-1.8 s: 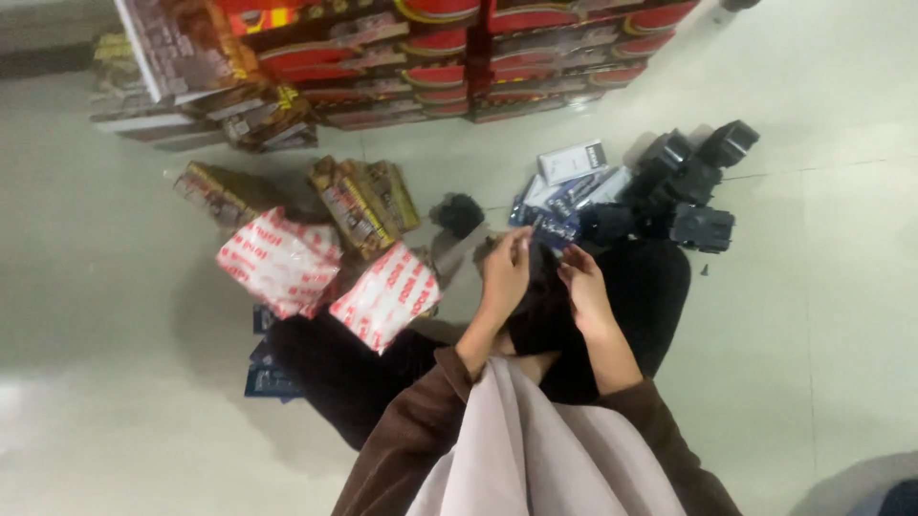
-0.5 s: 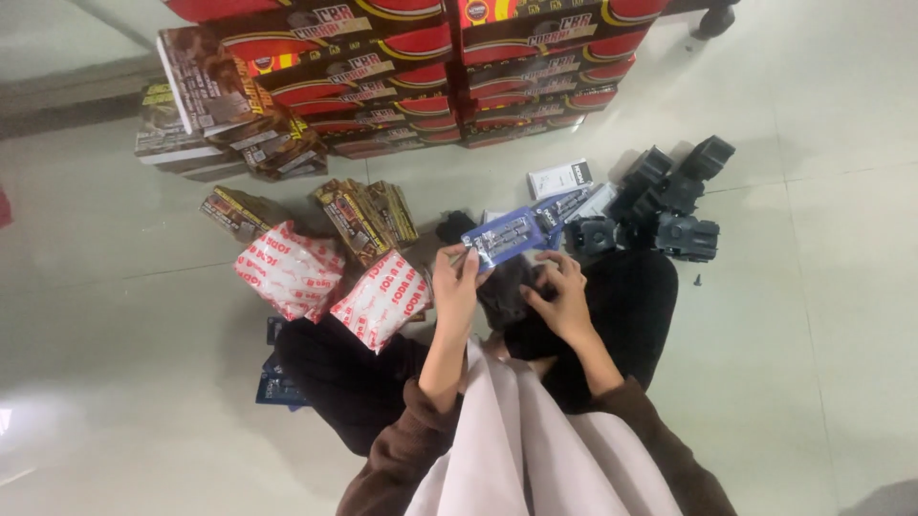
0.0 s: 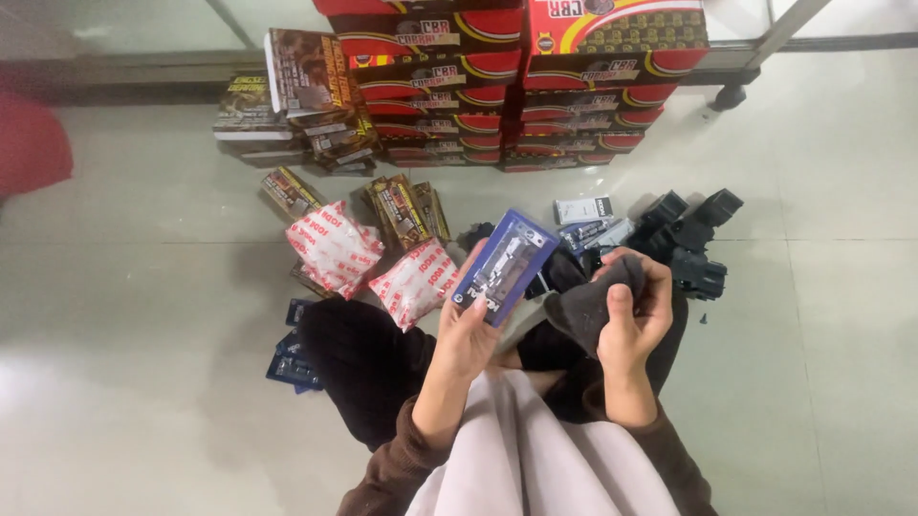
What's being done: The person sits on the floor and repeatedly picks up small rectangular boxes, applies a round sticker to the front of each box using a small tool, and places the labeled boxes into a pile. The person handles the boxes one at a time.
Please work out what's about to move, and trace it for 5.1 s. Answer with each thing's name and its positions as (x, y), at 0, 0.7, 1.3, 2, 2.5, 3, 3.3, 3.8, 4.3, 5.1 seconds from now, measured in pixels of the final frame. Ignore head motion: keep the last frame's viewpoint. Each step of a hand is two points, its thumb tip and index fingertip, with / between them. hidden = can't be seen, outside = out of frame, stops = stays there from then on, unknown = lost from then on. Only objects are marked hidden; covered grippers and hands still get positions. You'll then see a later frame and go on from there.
blue Kodai blister pack with white back: (503, 267) (492, 291) (462, 310) (469, 297) (467, 290) (465, 287) (463, 302) (470, 297) (469, 299) (476, 308)
dark gray and green cloth: (595, 301) (551, 306) (533, 318) (499, 343) (485, 333) (484, 332) (519, 303) (478, 342) (476, 339) (485, 311)
left hand: (488, 295)/(482, 243) (430, 299)/(472, 259) (400, 333)/(457, 257) (400, 300)/(469, 253) (398, 291)/(463, 244) (398, 292)/(461, 243) (394, 299)/(458, 248) (395, 311)/(476, 246) (397, 325)/(479, 260) (396, 306)/(487, 256)
right hand: (616, 282)/(623, 267) (539, 299)/(550, 271) (517, 315)/(525, 283) (482, 351)/(463, 343) (482, 346)/(452, 336) (471, 350)/(457, 341) (518, 311)/(502, 303) (470, 356)/(448, 351) (457, 352)/(448, 334) (467, 331)/(455, 314)

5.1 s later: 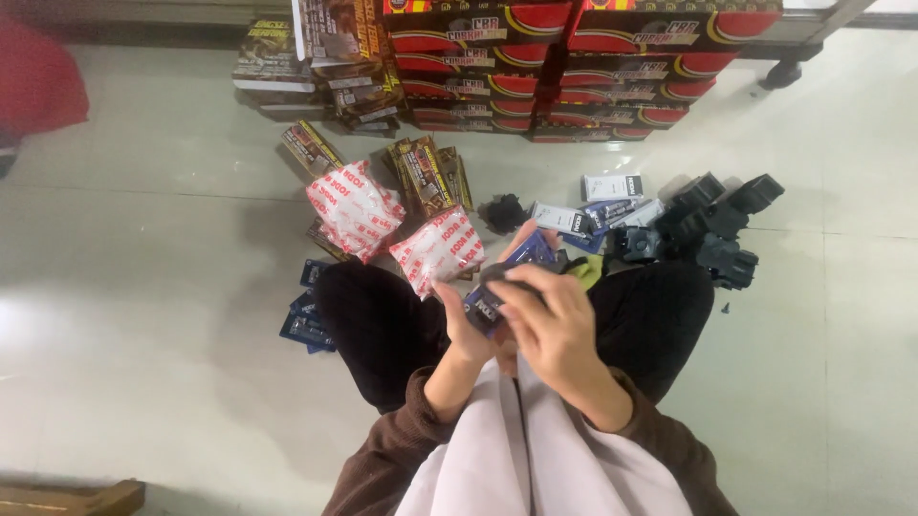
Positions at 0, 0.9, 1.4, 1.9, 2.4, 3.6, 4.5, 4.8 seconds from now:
blue Kodai blister pack with white back: (514, 278) (512, 291) (517, 293) (504, 295) (511, 293) (503, 274) (488, 271) (487, 273)
dark gray and green cloth: (516, 282) (531, 291) (536, 294) (548, 273) (555, 298) (504, 298) (501, 309) (528, 284)
left hand: (430, 270)/(527, 225) (428, 291)/(534, 231) (434, 288)/(539, 235) (426, 283)/(528, 231) (435, 273)/(534, 237) (425, 278)/(516, 221) (402, 272)/(494, 216) (402, 271)/(496, 213)
right hand: (503, 301)/(491, 283) (519, 303)/(511, 293) (518, 304)/(511, 298) (550, 271)/(542, 253) (566, 271)/(558, 258) (497, 315)/(489, 295) (484, 318)/(478, 307) (511, 289)/(507, 282)

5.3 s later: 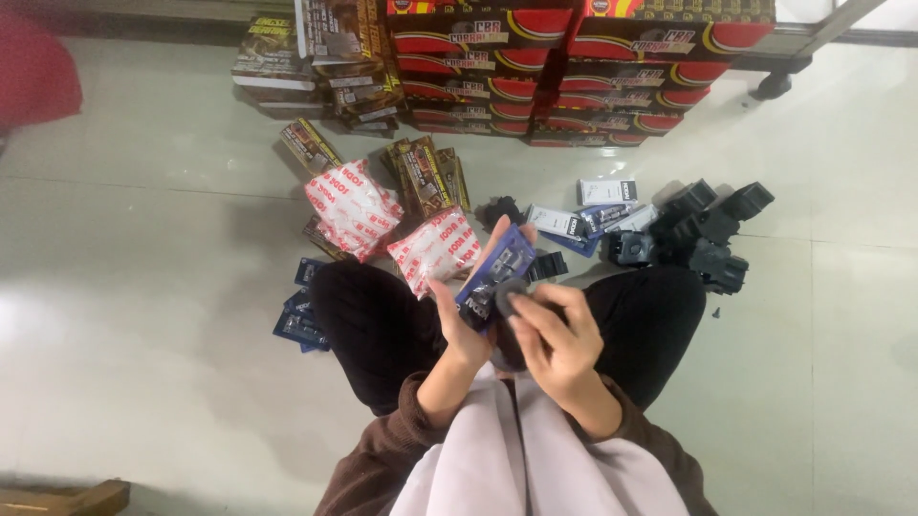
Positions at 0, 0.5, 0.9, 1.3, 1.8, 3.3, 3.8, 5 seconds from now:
blue Kodai blister pack with white back: (495, 277) (481, 273) (490, 289) (485, 276) (491, 267) (514, 272) (494, 273) (496, 290)
dark gray and green cloth: (511, 314) (499, 332) (551, 241) (519, 276) (522, 276) (540, 313) (567, 254) (505, 255)
left hand: (422, 285)/(500, 219) (397, 280)/(488, 212) (412, 283)/(511, 224) (404, 271)/(497, 213) (407, 262)/(492, 210) (487, 260)/(518, 215) (456, 243)/(495, 212) (477, 253)/(521, 230)
right hand: (512, 313)/(509, 297) (509, 317)/(499, 307) (534, 272)/(528, 252) (514, 289)/(513, 271) (516, 293)/(499, 290) (553, 254)/(548, 264) (608, 254)/(583, 215) (503, 261)/(489, 255)

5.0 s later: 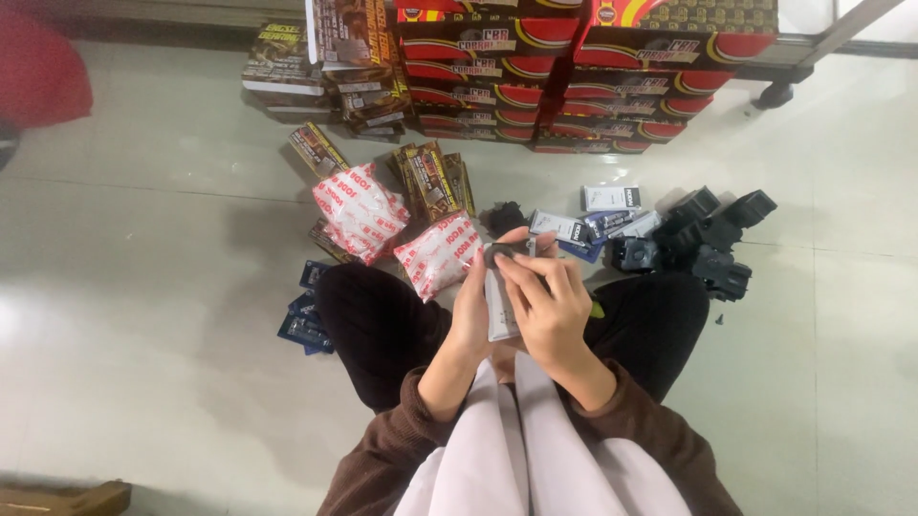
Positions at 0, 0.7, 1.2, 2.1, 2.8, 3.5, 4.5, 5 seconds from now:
blue Kodai blister pack with white back: (503, 292) (513, 296) (510, 303) (513, 301) (512, 295) (501, 278) (490, 278) (502, 290)
dark gray and green cloth: (514, 258) (535, 256) (522, 272) (543, 273) (526, 290) (505, 314) (533, 317) (525, 283)
left hand: (485, 255)/(528, 233) (484, 239)/(526, 234) (502, 237)/(533, 241) (501, 243)/(531, 243) (484, 254)/(532, 238) (473, 237)/(507, 221) (459, 242)/(491, 219) (469, 250)/(509, 230)
right hand: (512, 263)/(499, 257) (526, 258)/(520, 259) (516, 263)/(512, 262) (539, 264)/(532, 262) (518, 288)/(511, 289) (504, 308)/(501, 312) (524, 316)/(518, 317) (524, 277)/(518, 275)

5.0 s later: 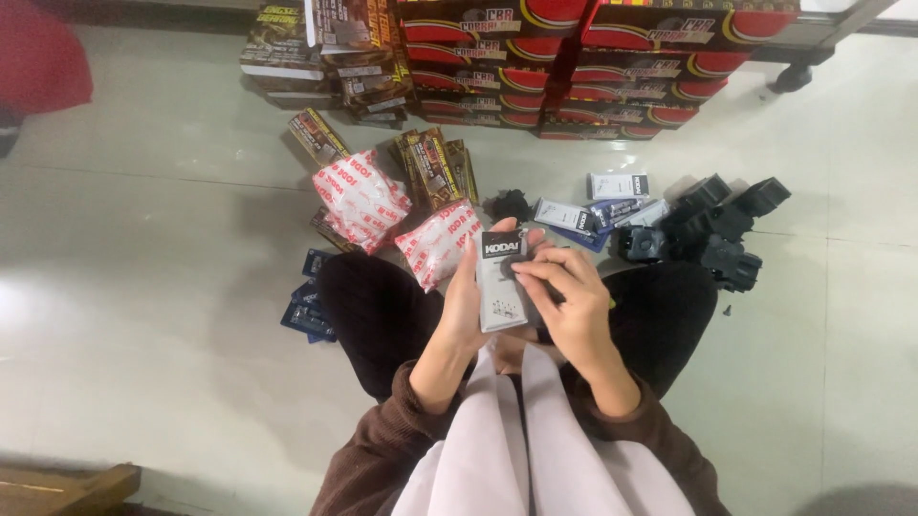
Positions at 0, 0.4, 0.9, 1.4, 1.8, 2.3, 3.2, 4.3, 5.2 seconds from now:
blue Kodai blister pack with white back: (502, 280) (503, 272) (497, 271) (508, 288) (505, 279) (502, 276) (503, 269) (301, 318) (302, 315)
dark gray and green cloth: (525, 274) (519, 275) (502, 308) (527, 261) (506, 298) (511, 306) (534, 329) (379, 316) (393, 326)
left hand: (468, 239)/(509, 219) (472, 233)/(511, 208) (464, 234)/(500, 206) (486, 248)/(524, 227) (476, 241)/(514, 213) (477, 237)/(509, 210) (459, 252)/(467, 223) (265, 350)/(262, 348) (281, 336)/(263, 338)
right hand: (523, 268)/(518, 266) (517, 273)/(512, 273) (494, 308)/(489, 310) (517, 257)/(515, 257) (499, 299)/(493, 298) (505, 303)/(500, 305) (543, 293)/(543, 297) (297, 300)/(292, 287) (312, 299)/(309, 301)

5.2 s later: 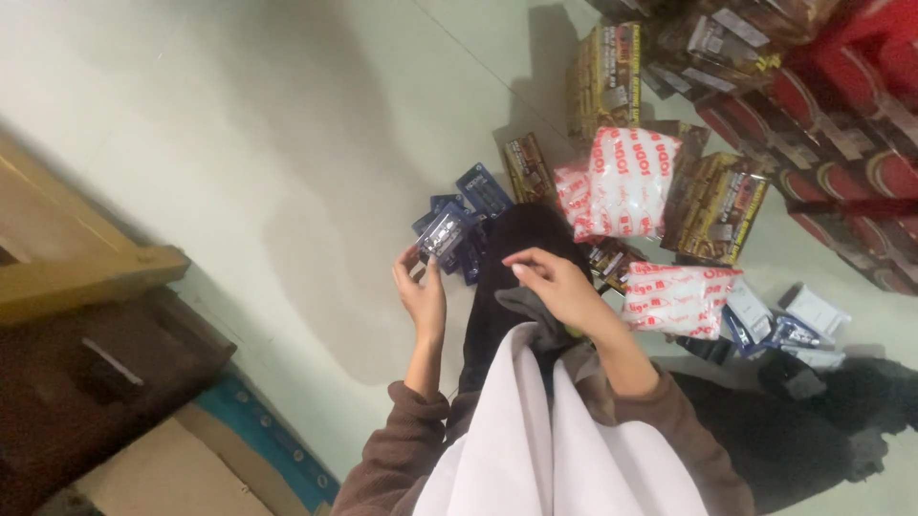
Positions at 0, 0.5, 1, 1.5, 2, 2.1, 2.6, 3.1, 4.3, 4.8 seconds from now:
dark gray and green cloth: (539, 315) (745, 378) (745, 378) (745, 378) (906, 455) outside (894, 491) outside outside outside
blue Kodai blister pack with white back: (749, 308) (749, 308) (762, 315) (756, 315) (828, 389) (852, 414) (874, 435) (887, 442) (828, 460) (794, 445)
left hand: (434, 260)/(414, 248) (749, 391)/(761, 386) (782, 332)/(803, 314) (752, 318)/(783, 305) (895, 400)/outside outside outside outside outside (884, 483)/(889, 490)
right hand: (520, 270)/(506, 261) (699, 376)/(691, 368) (797, 370)/(802, 350) (802, 361)/(799, 344) outside outside outside outside outside outside

